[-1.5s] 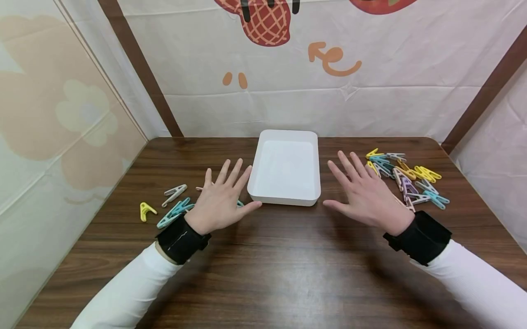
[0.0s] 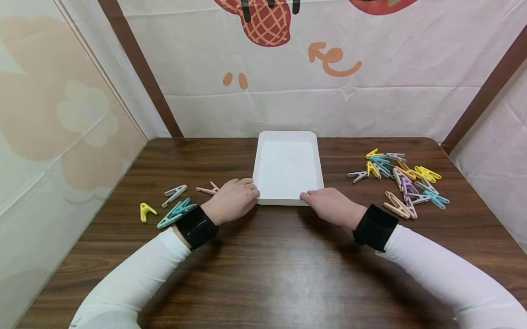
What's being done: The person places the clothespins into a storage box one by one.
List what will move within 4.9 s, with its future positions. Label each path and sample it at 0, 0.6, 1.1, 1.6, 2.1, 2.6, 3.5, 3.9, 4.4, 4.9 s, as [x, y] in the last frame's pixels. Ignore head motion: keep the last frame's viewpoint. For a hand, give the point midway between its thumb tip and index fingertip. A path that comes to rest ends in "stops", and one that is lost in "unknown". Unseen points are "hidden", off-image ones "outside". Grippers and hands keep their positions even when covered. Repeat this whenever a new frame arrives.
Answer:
white plastic tray: [288, 168] [294, 175] [299, 180] [301, 183] [294, 180] [297, 183] [307, 192] stops
left hand: [245, 201] [252, 186] [254, 186] [259, 195] [269, 204] [279, 211] [252, 174] [245, 189] stops
right hand: [297, 202] [319, 204] [334, 202] [341, 195] [338, 171] [333, 180] [345, 195] [345, 199] [345, 198] [358, 164]

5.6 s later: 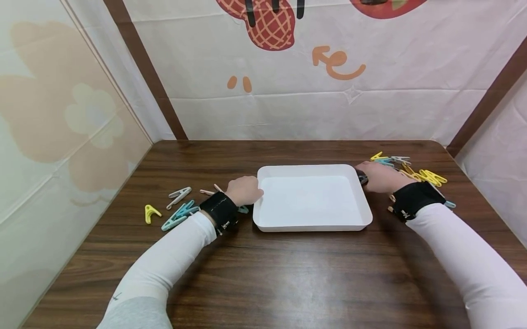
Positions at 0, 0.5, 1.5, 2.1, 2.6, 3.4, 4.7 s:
gray clothespin: [362, 178] [362, 177] [346, 157] [333, 178] [334, 179] stops
right hand: [346, 180] [347, 179] [331, 161] [321, 181] [324, 182] [351, 155] [366, 182]

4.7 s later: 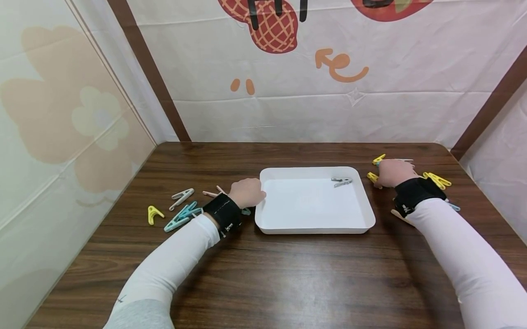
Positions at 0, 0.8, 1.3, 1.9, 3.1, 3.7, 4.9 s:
yellow clothespin: [374, 179] [370, 167] [348, 167] [341, 188] stops
right hand: [369, 184] [364, 172] [341, 172] [333, 190] [361, 163] [382, 184] [380, 183]

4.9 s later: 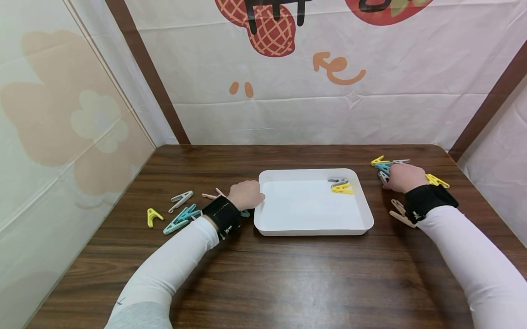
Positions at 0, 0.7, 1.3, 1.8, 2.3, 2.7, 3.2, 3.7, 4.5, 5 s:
gray clothespin: [384, 177] [377, 172] [354, 165] [344, 186] [344, 194] stops
right hand: [378, 184] [373, 178] [349, 171] [338, 190] [340, 198] [337, 198] [335, 193] [361, 175] [386, 214] [382, 218]

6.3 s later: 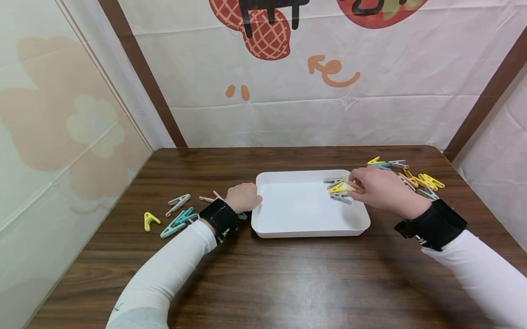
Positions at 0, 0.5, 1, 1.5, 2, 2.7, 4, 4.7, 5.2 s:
large peach clothespin: [352, 186] [336, 197] [336, 202] [336, 203] [341, 204] stops
large pale pink clothespin: [410, 213] [410, 213] [410, 213] [410, 213] [410, 213] [410, 213] [408, 215] [409, 211] [382, 195]
right hand: [339, 190] [325, 205] [326, 208] [326, 208] [328, 197] [377, 186] [393, 212] [391, 210] [368, 193]

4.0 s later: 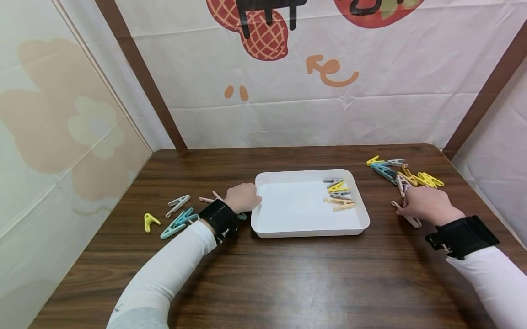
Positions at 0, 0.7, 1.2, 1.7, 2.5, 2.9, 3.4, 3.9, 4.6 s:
large pale pink clothespin: [408, 214] [408, 210] [380, 195] [347, 192] [340, 218] [340, 218] [344, 215] stops
right hand: [392, 211] [391, 210] [366, 193] [333, 194] [328, 217] [327, 217] [342, 196] [395, 194] [398, 200]

